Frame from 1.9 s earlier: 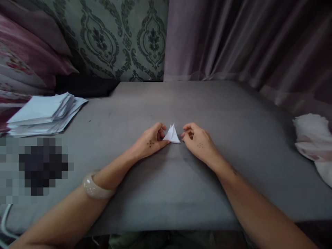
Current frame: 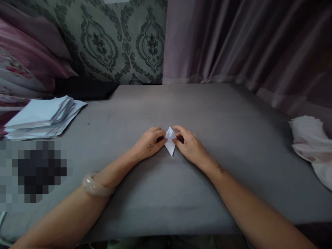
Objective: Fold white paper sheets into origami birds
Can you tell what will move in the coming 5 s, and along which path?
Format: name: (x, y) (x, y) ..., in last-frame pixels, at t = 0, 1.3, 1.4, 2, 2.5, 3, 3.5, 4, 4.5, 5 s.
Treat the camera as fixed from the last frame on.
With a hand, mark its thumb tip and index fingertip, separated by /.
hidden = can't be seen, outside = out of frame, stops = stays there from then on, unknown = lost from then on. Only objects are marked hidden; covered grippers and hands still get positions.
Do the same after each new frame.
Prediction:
left hand: (166, 138)/(165, 141) (171, 137)/(171, 138) (171, 137)/(170, 138) (159, 141)/(167, 128) (158, 138)/(164, 127) (165, 141)/(167, 134) (159, 140)/(165, 139) (165, 141)/(167, 139) (169, 139)/(168, 140) (171, 137)/(168, 144)
right hand: (175, 140)/(171, 129) (172, 139)/(170, 126) (172, 140)/(170, 126) (181, 139)/(176, 122) (182, 134)/(181, 122) (177, 135)/(178, 121) (179, 133)/(180, 120) (177, 142)/(171, 130) (175, 140)/(172, 126) (171, 132)/(174, 125)

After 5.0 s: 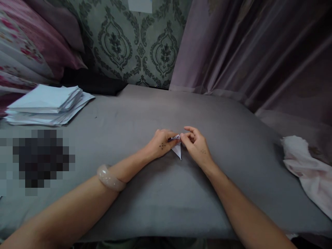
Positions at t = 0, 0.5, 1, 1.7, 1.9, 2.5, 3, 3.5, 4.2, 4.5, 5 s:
white origami bird: (177, 146) (177, 147) (177, 146) (177, 146) (176, 146) (176, 145) (176, 144) (178, 135) (175, 140) (175, 142) (173, 144)
left hand: (179, 140)/(176, 146) (180, 141)/(181, 144) (180, 140)/(180, 144) (182, 139)/(179, 144) (181, 138)/(179, 143) (177, 141)/(178, 136) (173, 141)/(174, 138) (178, 141)/(172, 133) (173, 138)/(171, 128) (173, 140)/(173, 135) (177, 139)/(176, 136)
right hand: (181, 135)/(183, 129) (183, 137)/(185, 130) (182, 138)/(184, 133) (182, 139)/(184, 134) (182, 138)/(184, 133) (185, 137)/(188, 134) (185, 138)/(186, 134) (183, 141)/(185, 132) (179, 140)/(181, 128) stops

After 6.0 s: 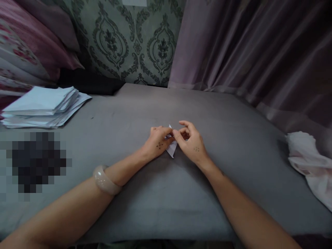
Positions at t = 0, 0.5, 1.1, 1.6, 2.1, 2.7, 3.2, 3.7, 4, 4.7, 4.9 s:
left hand: (174, 137)/(175, 139) (176, 137)/(179, 137) (176, 135)/(179, 134) (177, 135)/(179, 134) (176, 134)/(179, 133) (178, 139)/(180, 135) stops
right hand: (175, 133)/(178, 123) (177, 129)/(180, 127) (178, 133)/(180, 130) (180, 132)/(182, 130) (181, 134)/(181, 124) (182, 135)/(177, 125) (179, 131)/(182, 127) (179, 131)/(180, 136) (179, 133)/(179, 137) stops

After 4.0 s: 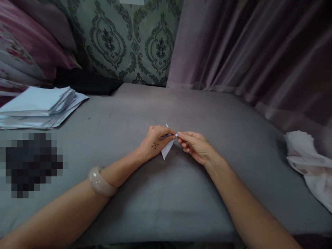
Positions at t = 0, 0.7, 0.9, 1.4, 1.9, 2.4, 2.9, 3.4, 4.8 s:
white origami bird: (169, 145) (168, 145) (168, 145) (167, 145) (167, 146) (166, 143) (163, 143) (163, 144) (172, 137)
left hand: (175, 136)/(177, 137) (176, 136)/(179, 137) (176, 136)/(178, 137) (175, 134)/(176, 136) (175, 136)/(176, 138) (163, 133)/(166, 131) (163, 135)/(167, 135) (157, 141)/(157, 141) (155, 131)/(160, 129)
right hand: (177, 133)/(177, 137) (176, 135)/(177, 138) (176, 134)/(177, 139) (177, 137)/(176, 135) (179, 139)/(177, 141) (180, 144)/(175, 139) (176, 147)/(169, 147) (175, 147)/(169, 147) (177, 137)/(177, 141)

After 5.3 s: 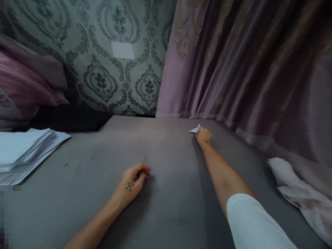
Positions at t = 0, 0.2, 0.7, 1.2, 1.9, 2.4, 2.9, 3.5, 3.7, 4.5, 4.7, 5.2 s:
white square paper sheet: hidden hidden hidden hidden (20, 141) (21, 141) (49, 138) (93, 134) (155, 171) (155, 183) (153, 186) (154, 186)
left hand: (145, 174)/(150, 172) (144, 174)/(150, 172) (141, 170)/(147, 169) (108, 165)/(113, 164) (30, 147)/(20, 144) (25, 144)/(20, 145) unknown

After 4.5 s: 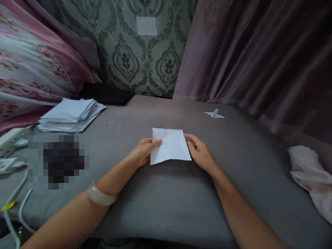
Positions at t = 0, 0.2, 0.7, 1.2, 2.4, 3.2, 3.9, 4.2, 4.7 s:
left hand: (164, 142)/(164, 143) (164, 143)/(164, 145) (160, 147)/(156, 144) (155, 152)/(156, 151) (170, 154)/(169, 147) (165, 138)/(161, 138) (165, 149)/(166, 151) (166, 145)/(165, 149) (167, 146)/(164, 148)
right hand: (187, 143)/(182, 136) (183, 152)/(175, 144) (184, 153)/(176, 152) (180, 147)/(183, 155) (182, 154)/(179, 148) (181, 148)/(176, 137) (178, 148)/(179, 156) (179, 146)/(182, 154) (179, 147)/(183, 152)

